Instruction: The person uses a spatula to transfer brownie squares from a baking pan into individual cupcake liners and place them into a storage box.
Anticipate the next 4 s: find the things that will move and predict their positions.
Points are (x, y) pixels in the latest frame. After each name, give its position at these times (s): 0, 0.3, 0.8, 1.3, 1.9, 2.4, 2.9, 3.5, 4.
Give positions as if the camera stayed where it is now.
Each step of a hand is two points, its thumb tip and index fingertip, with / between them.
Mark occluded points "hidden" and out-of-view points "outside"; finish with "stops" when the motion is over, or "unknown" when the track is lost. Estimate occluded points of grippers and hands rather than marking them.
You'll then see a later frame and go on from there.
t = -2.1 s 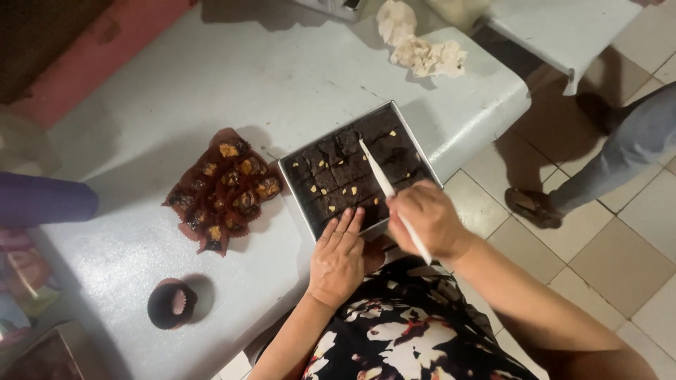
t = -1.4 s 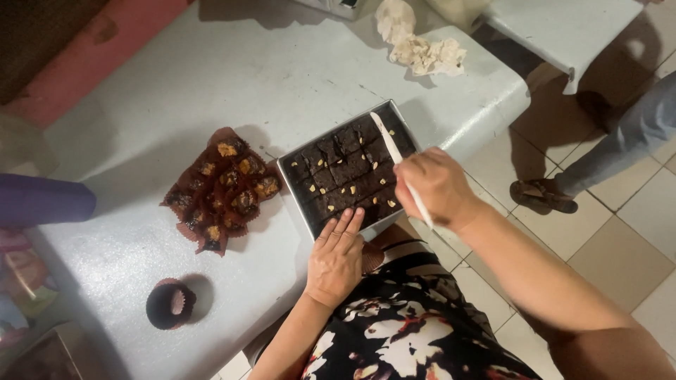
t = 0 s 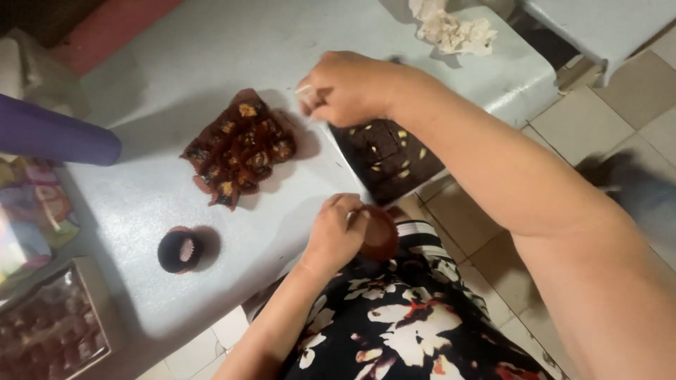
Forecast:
white plastic spatula: (306, 92) (446, 32) (422, 140) (399, 139) (394, 134) (388, 141) (411, 149) (413, 177) (350, 150)
metal baking pan of brownies: (386, 142) (389, 127) (382, 131) stops
brown cupcake liner: (374, 232) (360, 219) (360, 234) stops
left hand: (362, 214)/(363, 208) (343, 202)/(345, 207) (353, 219)/(353, 216) (354, 217)/(353, 215) (354, 215)/(354, 214) (351, 214)/(352, 212) (350, 217)/(351, 213) (348, 216)/(352, 210) (349, 217)/(350, 215)
right hand: (321, 112)/(312, 124) (420, 27)/(415, 33) (420, 146)/(418, 142) (399, 149)/(399, 146) (391, 146)/(391, 145) (384, 153)/(384, 154) (404, 154)/(407, 156) (411, 182)/(410, 185) (349, 155)/(349, 161)

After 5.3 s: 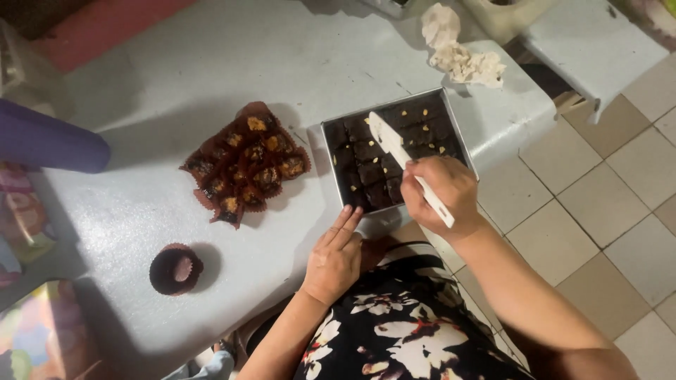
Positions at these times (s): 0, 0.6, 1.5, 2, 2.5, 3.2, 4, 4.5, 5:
white plastic spatula: (410, 167) (397, 160) (398, 217) (443, 164) (423, 168) (473, 165) (459, 179) (458, 194) (501, 182)
brown cupcake liner: (370, 253) (369, 253) (371, 249) (394, 245) hidden hidden hidden (368, 253) (375, 252)
left hand: (359, 242)/(361, 237) (359, 239)/(360, 237) (355, 242)/(361, 229) (390, 228)/(391, 225) (393, 226)/(391, 223) (390, 227)/(392, 223) (393, 223)/(394, 219) (358, 237)/(357, 233) (361, 236)/(365, 233)
right hand: (407, 168)/(408, 173) (391, 162)/(398, 166) (395, 225)/(393, 234) (441, 170)/(441, 172) (417, 177)/(419, 184) (470, 168)/(472, 175) (453, 186)/(457, 190) (454, 195)/(457, 202) (492, 166)/(493, 190)

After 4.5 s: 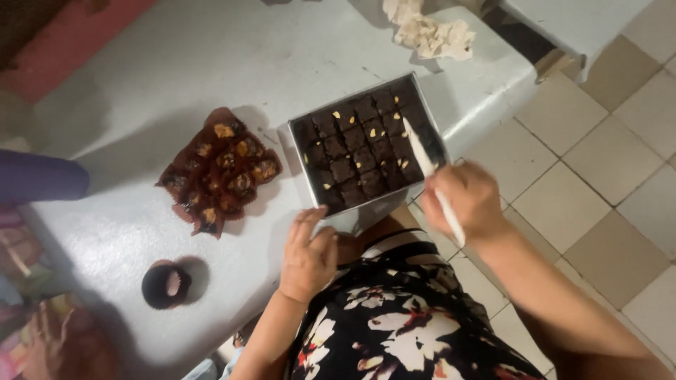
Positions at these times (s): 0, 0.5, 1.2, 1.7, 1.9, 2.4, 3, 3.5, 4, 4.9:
white plastic spatula: (432, 179) (464, 168) (457, 143) (458, 150) (460, 166) (444, 153) (449, 159) (449, 157) (454, 155) (432, 171)
brown cupcake liner: (346, 249) (352, 249) (357, 255) (356, 254) (360, 253) (376, 236) (390, 232) (367, 213) (324, 179) (332, 187)
brownie square: hidden (374, 180) (374, 180) (376, 177) (374, 178) (374, 177) (376, 175) (376, 175) (379, 171) (341, 189)
left hand: (335, 234)/(333, 231) (337, 234)/(341, 230) (346, 238)/(347, 235) (345, 236)/(346, 234) (344, 234)/(348, 232) (370, 217)/(368, 211) (381, 209)/(379, 205) (356, 194)/(357, 190) (314, 185)/(301, 174) (329, 194)/(322, 169)
right hand: (429, 182)/(431, 188) (452, 152)/(456, 176) (445, 131)/(453, 153) (455, 136)/(454, 150) (455, 170)/(453, 169) (440, 139)/(446, 155) (462, 144)/(464, 154) (464, 141)/(466, 151) (466, 136)/(471, 150) (438, 157)/(435, 167)

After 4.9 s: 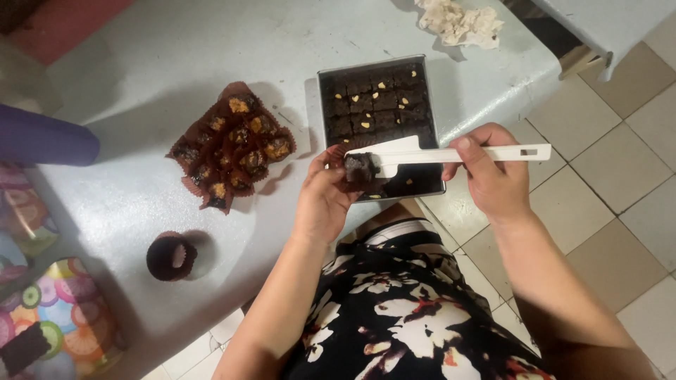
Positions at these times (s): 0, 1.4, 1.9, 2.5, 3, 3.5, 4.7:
white plastic spatula: (454, 156) hidden hidden (503, 150) (503, 154) (506, 149) (526, 136)
stack of brown cupcake liners: (171, 256) (171, 256) (171, 256) (171, 256) (171, 256) (171, 256) (228, 233)
cluster of treats in brown liners: (230, 147) (230, 147) (230, 147) (230, 141) (243, 127) (249, 122) (249, 122)
brown cupcake liner: (346, 169) (176, 204) (158, 219) stops
brownie square: (360, 168) (173, 207) (168, 212) (163, 218) stops
left hand: (344, 175)/(338, 150) (187, 225)/(165, 201) (211, 217)/(170, 169) (201, 165)/(164, 167) (216, 142)/(185, 137) (191, 159)/(162, 149) (205, 240)/(193, 235)

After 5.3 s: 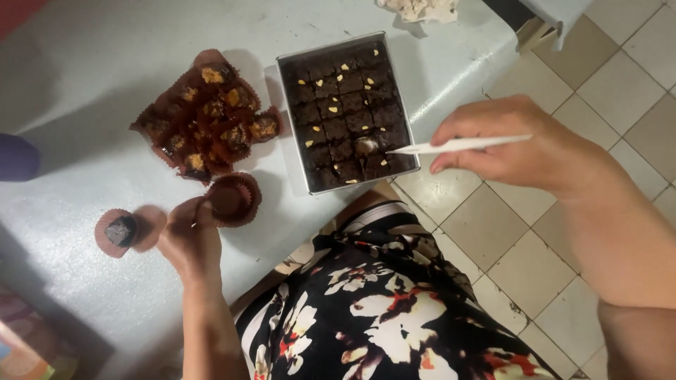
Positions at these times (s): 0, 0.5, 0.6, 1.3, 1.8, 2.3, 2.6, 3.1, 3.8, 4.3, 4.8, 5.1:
white plastic spatula: (456, 146) (423, 195) (422, 197) (397, 95) (394, 77) (412, 105) (468, 68) (472, 87) (468, 80) (473, 82) (464, 95) (469, 91)
brown cupcake liner: (224, 204) (212, 210) (206, 209) (317, 239) (327, 241) (337, 235) (336, 234) (356, 216) (380, 191) (387, 183) (361, 154) (329, 137)
brownie square: (392, 139) (392, 139) (392, 139) (392, 139) (392, 139) (392, 139) (389, 133) (385, 134) (384, 133) (382, 135) (390, 119) (388, 122)
left hand: (202, 207)/(206, 196) (190, 207)/(182, 199) (183, 207)/(176, 201) (301, 221)/(304, 214) (313, 219)/(316, 215) (323, 215)/(324, 213) (324, 213)/(325, 211) (344, 196)/(344, 190) (369, 174)/(365, 164) (377, 163)/(373, 154) (357, 142)/(357, 132) (316, 137)/(302, 137)
right hand: (439, 169)/(433, 153) (419, 209)/(412, 207) (413, 210)/(411, 210) (386, 114)/(387, 107) (383, 92)/(382, 88) (384, 109)/(401, 111) (445, 68)/(456, 66) (446, 81)/(457, 83) (442, 78)/(454, 75) (463, 73)/(471, 72) (474, 78)/(480, 86) (476, 74)/(484, 81)

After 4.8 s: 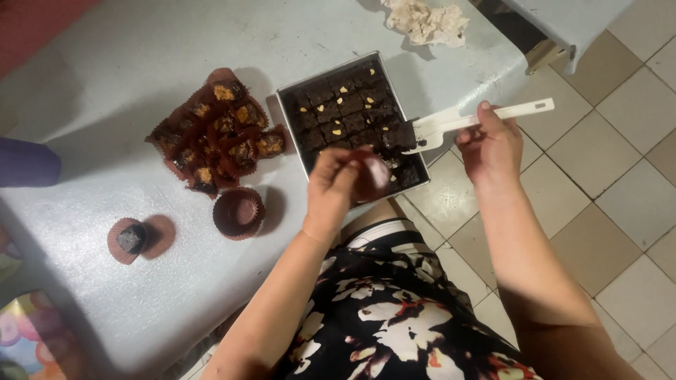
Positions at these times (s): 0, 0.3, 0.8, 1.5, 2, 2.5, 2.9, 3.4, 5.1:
white plastic spatula: (472, 120) (477, 117) (486, 118) (465, 108) (475, 112) (461, 116) (461, 123) (456, 112) hidden
brown cupcake liner: (367, 176) (336, 157) (331, 163) (325, 168) (332, 167) (369, 157) (353, 147) (356, 152) (158, 209)
brownie square: (399, 137) (397, 141) (399, 153) (390, 155) (390, 153) (390, 151) (391, 150) (371, 145) (162, 208)
left hand: (363, 165)/(364, 155) (325, 156)/(311, 157) (320, 160)/(311, 153) (310, 158)/(315, 142) (310, 157)/(318, 142) (346, 143)/(360, 132) (327, 141)/(337, 126) (319, 133)/(342, 123) (176, 243)/(142, 194)
right hand: (483, 105)/(489, 112) (485, 102)/(493, 108) (461, 116)/(475, 114) (453, 103)/(459, 102) (470, 100)/(475, 101) (449, 110)/(457, 109) (462, 110)/(470, 113) (459, 94)/(467, 99) unknown

